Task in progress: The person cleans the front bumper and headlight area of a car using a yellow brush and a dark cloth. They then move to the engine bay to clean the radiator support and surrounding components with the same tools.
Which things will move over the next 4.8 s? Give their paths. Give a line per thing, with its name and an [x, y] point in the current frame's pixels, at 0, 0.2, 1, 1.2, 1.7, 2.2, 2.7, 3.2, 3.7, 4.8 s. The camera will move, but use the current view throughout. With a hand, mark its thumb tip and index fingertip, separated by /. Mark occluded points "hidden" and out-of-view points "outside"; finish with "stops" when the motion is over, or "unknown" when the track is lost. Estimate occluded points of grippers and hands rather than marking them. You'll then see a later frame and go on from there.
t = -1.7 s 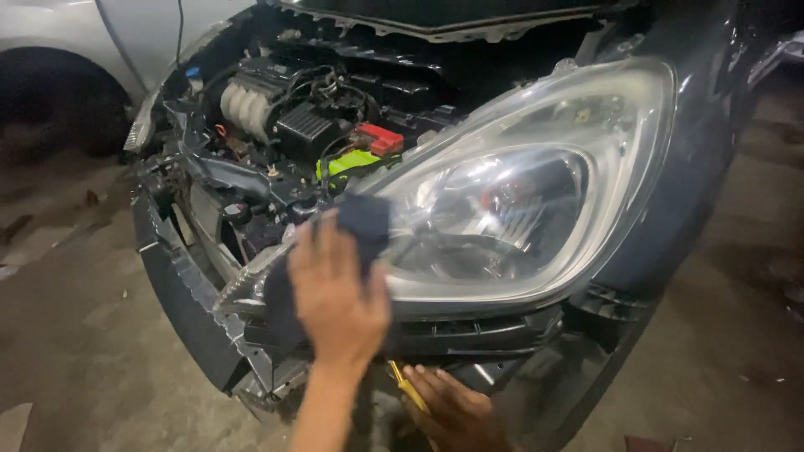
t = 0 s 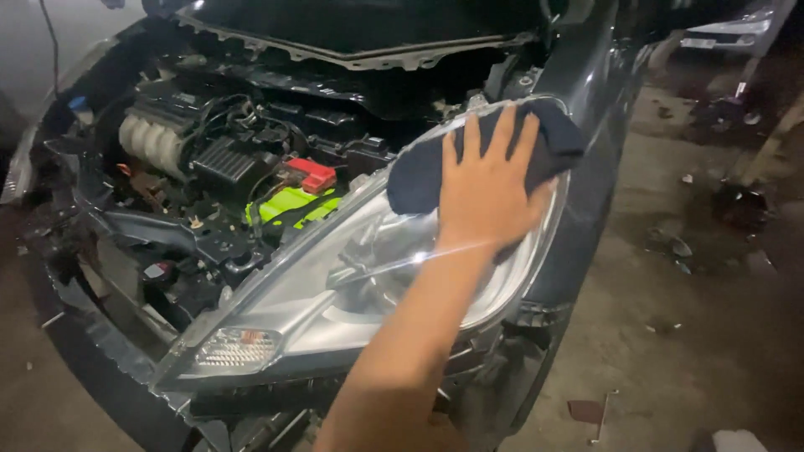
dark navy cloth: [484, 161] [460, 176] [464, 164] [465, 164] [458, 170] [454, 180] [394, 215] [515, 178] [311, 343] [117, 434]
yellow paintbrush with red tip: hidden hidden [500, 270] [502, 263] [503, 264] [502, 269] [507, 280] [581, 335] [524, 372] outside
left hand: [550, 194]/[529, 125] [515, 210]/[508, 147] [519, 193]/[509, 134] [517, 194]/[515, 136] [513, 197]/[507, 141] [506, 204]/[506, 150] [466, 204]/[427, 158] [552, 236]/[568, 208] [365, 342]/[339, 297] [83, 444]/[91, 426]

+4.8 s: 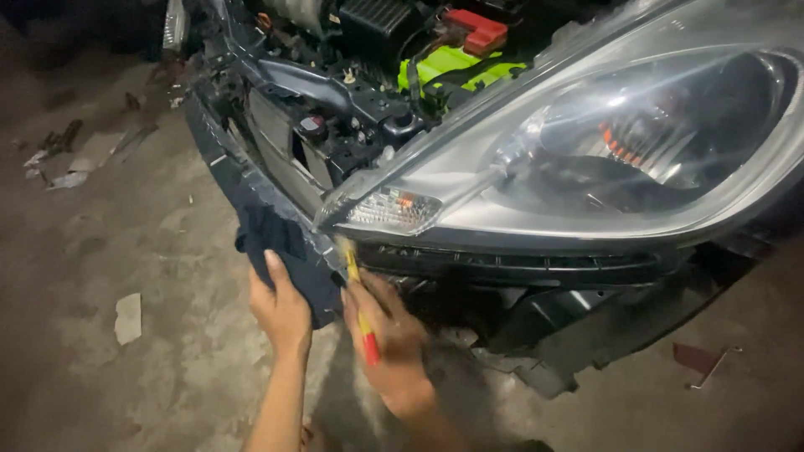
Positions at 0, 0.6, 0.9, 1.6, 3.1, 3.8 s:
dark navy cloth: [286, 257] [373, 254] [528, 278] [627, 276] [492, 281] [645, 321]
yellow paintbrush with red tip: [358, 299] [673, 344] [633, 392] [750, 411] [717, 340] [684, 381]
left hand: [266, 258]/[265, 246] [397, 275]/[359, 253] [549, 313]/[551, 305] [680, 289]/[703, 275] [495, 292]/[505, 287] [646, 350]/[677, 332]
right hand: [360, 303]/[369, 282] [662, 385]/[667, 388] [613, 385]/[619, 358] [782, 407]/[755, 398] [686, 356]/[695, 334] [674, 359]/[672, 369]

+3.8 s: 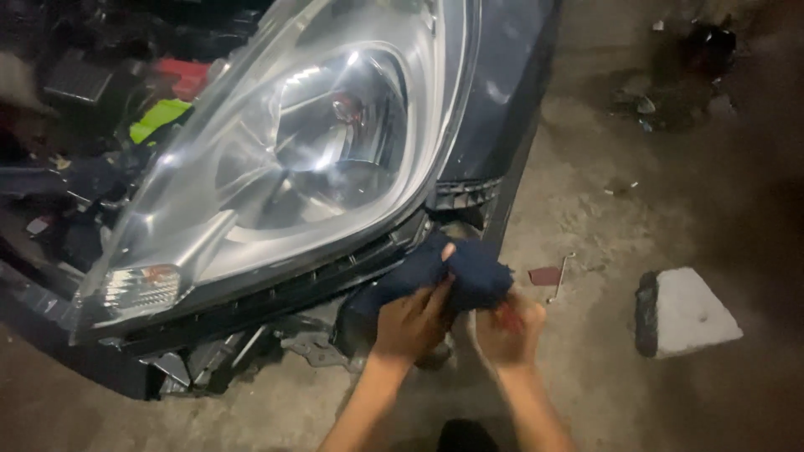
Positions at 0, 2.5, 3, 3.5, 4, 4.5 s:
dark navy cloth: [433, 279] hidden hidden [365, 366] [310, 354] [311, 356]
yellow paintbrush with red tip: [500, 308] [478, 311] [446, 289] [466, 289] [447, 299] [452, 283]
right hand: [488, 293]/[490, 302] [478, 320]/[477, 319] [436, 320]/[430, 298] [462, 302]/[462, 284] [453, 315]/[450, 300] [454, 275]/[446, 273]

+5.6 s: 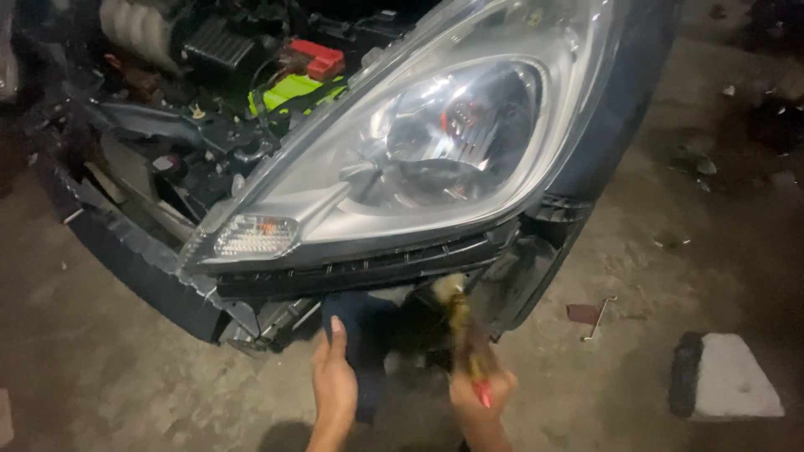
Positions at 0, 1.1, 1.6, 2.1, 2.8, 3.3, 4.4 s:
yellow paintbrush with red tip: [465, 336] [454, 379] [443, 386] [436, 372] [441, 375] [445, 367] [500, 333]
left hand: [332, 321]/[341, 318] [326, 320]/[335, 314] [322, 322]/[337, 309] [327, 320]/[337, 310] [345, 320]/[347, 313] [345, 318]/[343, 314] [358, 325]/[355, 318]
right hand: [459, 348]/[468, 341] [448, 368]/[461, 372] [471, 415]/[441, 390] [432, 381]/[438, 371] [453, 377]/[447, 389] [454, 370]/[453, 375] [512, 322]/[510, 330]

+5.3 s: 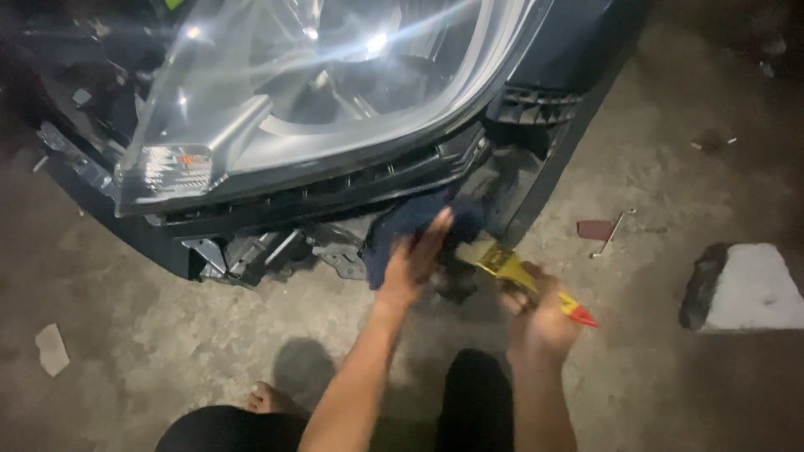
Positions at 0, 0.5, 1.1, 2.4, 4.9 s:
dark navy cloth: [412, 232] [390, 242] [401, 291] [441, 220] [179, 266]
yellow paintbrush with red tip: [524, 279] [519, 291] [538, 303] [566, 216] [352, 275]
left hand: [432, 254]/[442, 233] [428, 279]/[427, 252] [422, 289]/[425, 257] [454, 241]/[474, 201] [151, 273]/[167, 249]
right hand: [546, 277]/[536, 275] [537, 287]/[529, 284] [557, 296]/[542, 295] [590, 226]/[577, 225] [349, 285]/[342, 286]

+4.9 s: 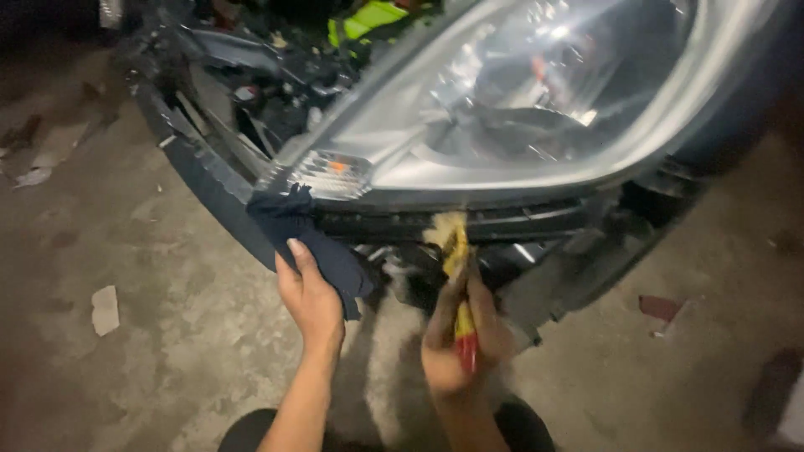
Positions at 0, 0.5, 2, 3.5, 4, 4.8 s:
dark navy cloth: [308, 245] [260, 247] [531, 227] [406, 230] [297, 236] [265, 256]
yellow paintbrush with red tip: [459, 286] [338, 270] [664, 347] [602, 336] [556, 345] [367, 268]
left hand: [291, 245]/[296, 227] [225, 248]/[251, 236] [579, 231]/[583, 218] [424, 252]/[425, 240] [304, 239]/[288, 228] [252, 233]/[248, 217]
right hand: [451, 296]/[451, 294] [333, 282]/[344, 256] [713, 346]/[674, 350] [646, 338]/[630, 335] [575, 339]/[576, 348] [353, 286]/[355, 280]

